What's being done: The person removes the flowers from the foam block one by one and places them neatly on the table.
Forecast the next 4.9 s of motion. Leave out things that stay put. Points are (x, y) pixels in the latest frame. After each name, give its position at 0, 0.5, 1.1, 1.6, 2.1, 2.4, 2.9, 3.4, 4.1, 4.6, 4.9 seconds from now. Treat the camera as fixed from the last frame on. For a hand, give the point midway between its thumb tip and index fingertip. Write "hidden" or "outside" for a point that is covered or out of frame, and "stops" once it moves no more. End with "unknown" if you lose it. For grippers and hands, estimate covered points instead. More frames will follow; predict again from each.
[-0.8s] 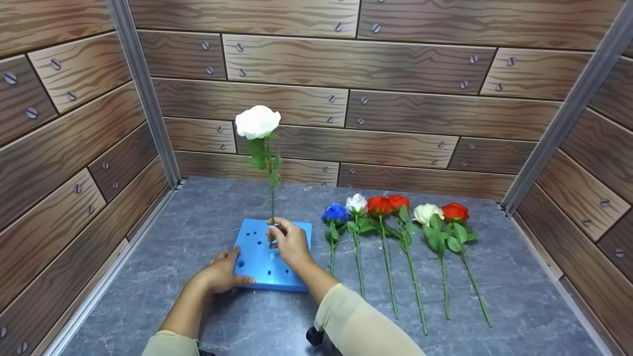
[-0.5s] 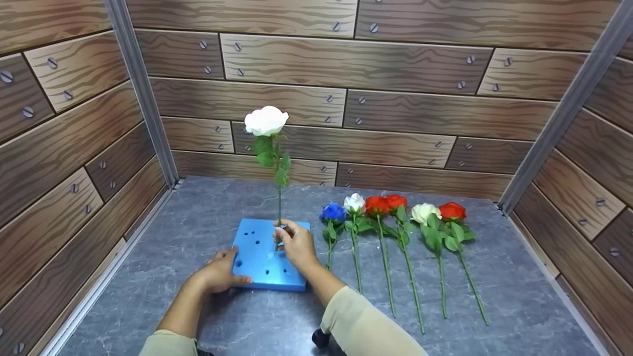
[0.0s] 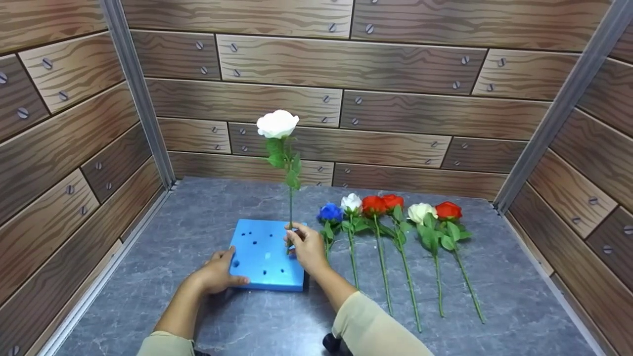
white rose with green stem: (290, 178) (303, 181) (319, 183) (331, 184) (346, 186) (359, 188) (384, 191) (398, 195) (427, 202) (443, 208) (457, 212)
right hand: (296, 232) (308, 236) (321, 240) (333, 241) (348, 243) (359, 245) (377, 246) (392, 250) (418, 257) (433, 261) (448, 264)

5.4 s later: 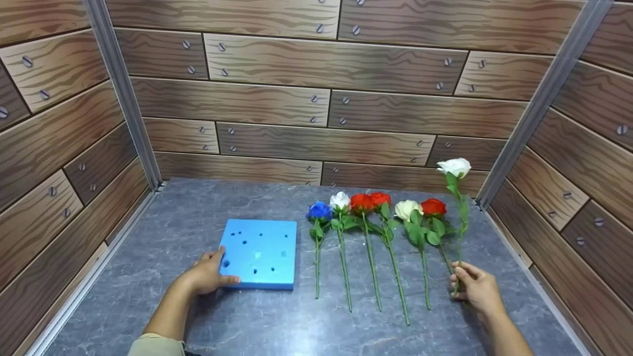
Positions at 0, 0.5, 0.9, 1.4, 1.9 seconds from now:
white rose with green stem: (463, 220) (474, 233) (479, 245) (478, 253) (479, 257)
right hand: (455, 268) (471, 277) (480, 284) (488, 289) (491, 293)

